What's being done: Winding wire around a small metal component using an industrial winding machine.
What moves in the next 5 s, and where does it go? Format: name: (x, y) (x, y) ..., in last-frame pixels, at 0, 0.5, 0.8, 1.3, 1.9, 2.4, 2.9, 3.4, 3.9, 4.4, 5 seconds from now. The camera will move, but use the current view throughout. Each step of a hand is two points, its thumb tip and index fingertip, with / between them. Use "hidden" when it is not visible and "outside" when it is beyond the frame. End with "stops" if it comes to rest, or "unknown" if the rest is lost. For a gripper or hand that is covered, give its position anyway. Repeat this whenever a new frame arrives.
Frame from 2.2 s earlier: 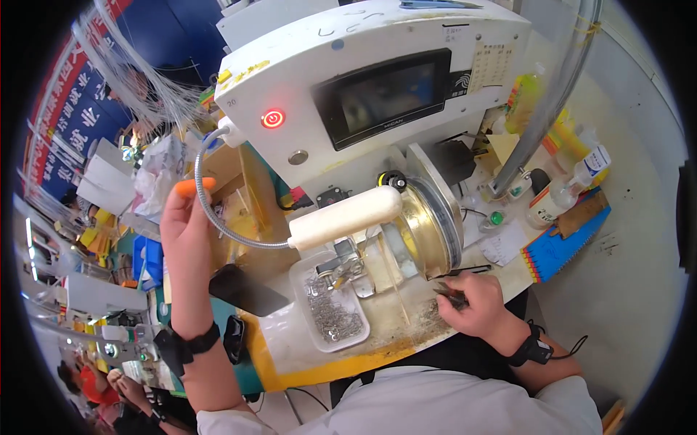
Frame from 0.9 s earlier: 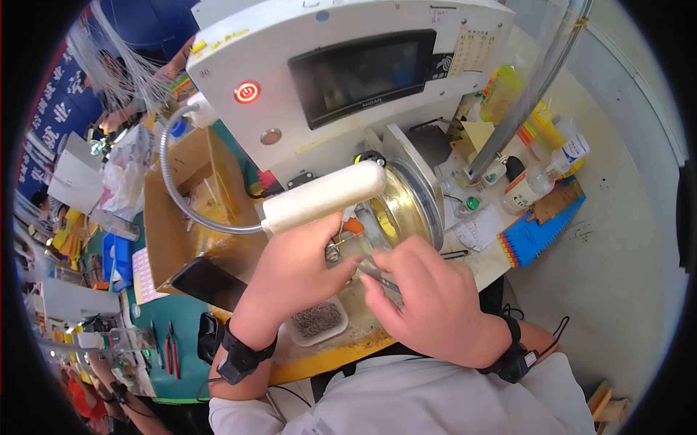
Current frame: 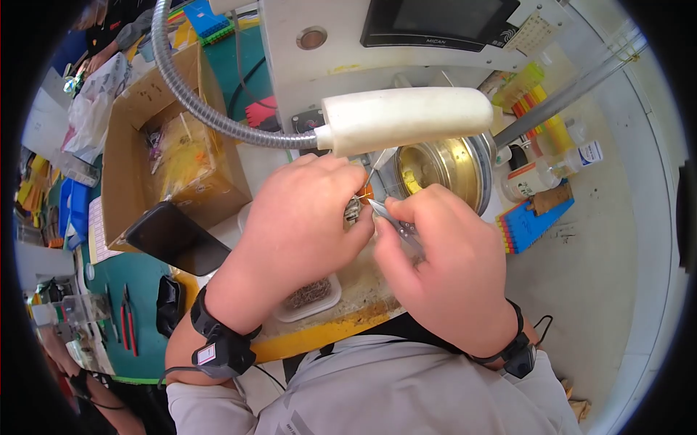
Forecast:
gray metal thread snips: (393, 221) (391, 216) (382, 212) (382, 209) (388, 214) (381, 215) (386, 213) (389, 216) (383, 209) (386, 213) (388, 213)
right hand: (389, 232)/(404, 218) (398, 232)/(399, 209) (399, 226)/(397, 208) (396, 226)/(400, 218) (396, 222)/(399, 207) (400, 231)/(403, 219) (396, 221)/(402, 210) (400, 224)/(404, 215) (398, 226)/(402, 217) (394, 219)/(400, 211) (396, 217)/(402, 213)

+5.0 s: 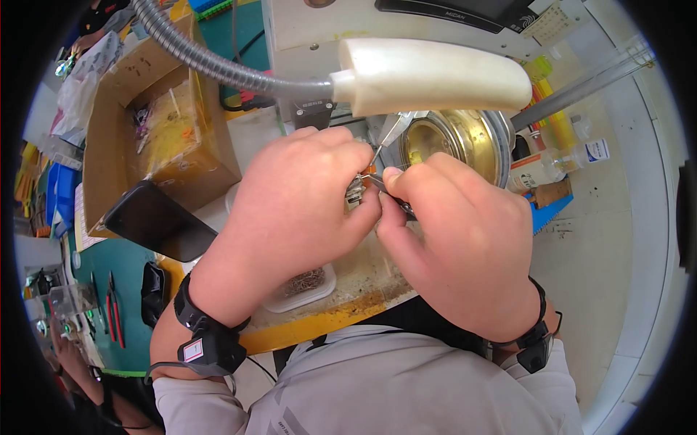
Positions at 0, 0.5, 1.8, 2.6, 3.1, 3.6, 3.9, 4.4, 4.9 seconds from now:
gray metal thread snips: (393, 197) (382, 196) hidden (467, 233) (438, 241) (439, 237) (459, 263) (431, 203) (393, 179)
left hand: (359, 192)/(352, 174) (360, 194)/(349, 176) (337, 207)/(341, 172) (326, 212)/(331, 166) (321, 215)/(334, 169) (320, 204)/(337, 160) (323, 205)/(339, 161) (324, 208)/(338, 163) (334, 212)/(342, 166)
right hand: (399, 202)/(408, 199) (398, 210)/(407, 206) (420, 257)/(425, 248) (363, 217)/(351, 216) (420, 260)/(433, 242) (433, 252)/(446, 239) (437, 270)/(446, 257) (427, 226)/(440, 183) (423, 190)/(409, 160)

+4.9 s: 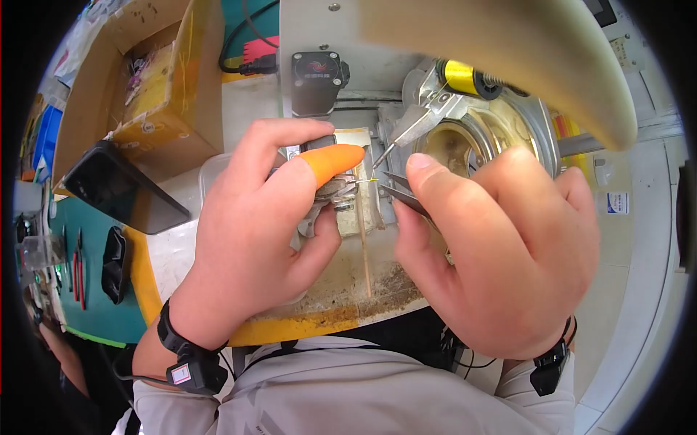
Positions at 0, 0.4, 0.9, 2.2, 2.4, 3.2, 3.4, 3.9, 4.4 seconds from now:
gray metal thread snips: (405, 194) (386, 189) (385, 189) (387, 190) (386, 190) (388, 190) (384, 190) (388, 189) (390, 190)
right hand: (433, 209)/(429, 171) (425, 203)/(421, 175) (422, 205)/(422, 180) stops

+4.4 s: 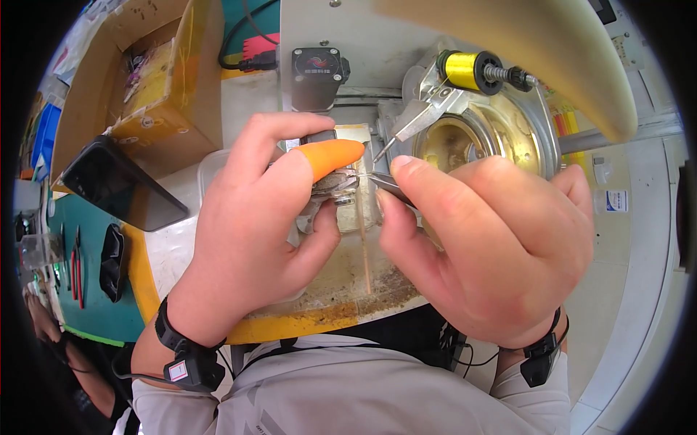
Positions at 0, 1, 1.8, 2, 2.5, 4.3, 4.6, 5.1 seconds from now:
gray metal thread snips: (390, 186) hidden (437, 258) stops
small white glue bottle with needle tip: (612, 201) (612, 201) (612, 201) (612, 201) (612, 201) (648, 261) (645, 295) (575, 343)
small metal component: (362, 175) hidden hidden hidden (352, 242) hidden (381, 230) (392, 265)
left hand: (312, 207)/(343, 154) (319, 211)/(348, 155) (295, 207)/(312, 151) (298, 208)/(307, 155) (316, 248)/(328, 214) (335, 258)/(359, 263) (347, 279)/(363, 254) (350, 293)/(376, 274)
right hand: (429, 205)/(422, 176) (411, 320)/(412, 311) (355, 197)/(346, 183) (347, 185)/(337, 185) (366, 233)/(366, 233) (650, 261)/(651, 233) (606, 355)/(622, 272) (510, 399)/(592, 340)

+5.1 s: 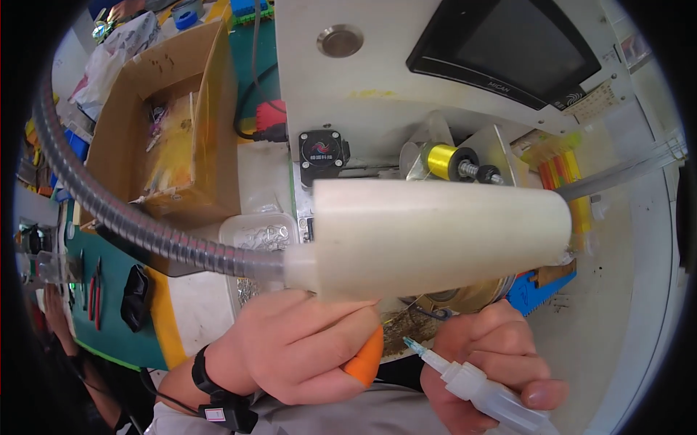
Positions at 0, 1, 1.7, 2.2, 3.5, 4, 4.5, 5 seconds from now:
black tweezers: (463, 296) (463, 296) (463, 296) (463, 296) (485, 346) (507, 331) (493, 338) (492, 353)
small white glue bottle with needle tip: (495, 400) (484, 396) (509, 394) (640, 262) (605, 240) stops
left hand: (350, 343)/(370, 330) (351, 358)/(355, 358) (346, 346)/(358, 347) (339, 335)/(351, 343) (363, 348)/(364, 347) (366, 351)/(374, 332) (360, 346)/(381, 321) (356, 347)/(377, 325)
right hand: (474, 434)/(549, 390) (471, 431)/(548, 385) (510, 423)/(561, 371) (650, 273)/(647, 256) (459, 347)/(463, 337) (529, 352)/(506, 311) (425, 366)/(453, 313) (422, 384)/(450, 327)

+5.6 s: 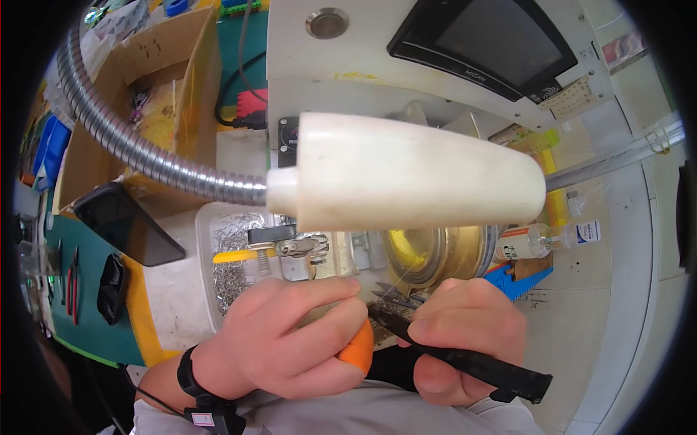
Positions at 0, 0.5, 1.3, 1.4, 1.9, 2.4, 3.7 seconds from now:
black tweezers: (460, 357) (473, 338) (420, 292) (432, 283) (425, 287) stops
small metal component: (368, 306) (368, 307) hidden hidden hidden hidden (432, 357)
left hand: (340, 344)/(350, 343) (338, 342)/(357, 337) (326, 300)/(339, 297) (316, 284)/(328, 280) (346, 224)/(356, 202) (337, 230)/(349, 221) (413, 358)/(420, 341)
right hand: (373, 391)/(399, 343) (402, 376)/(417, 326) (408, 287)/(417, 279) (425, 281)/(432, 272) (398, 219)/(388, 203) (439, 232)/(435, 225) (447, 363)/(454, 358)

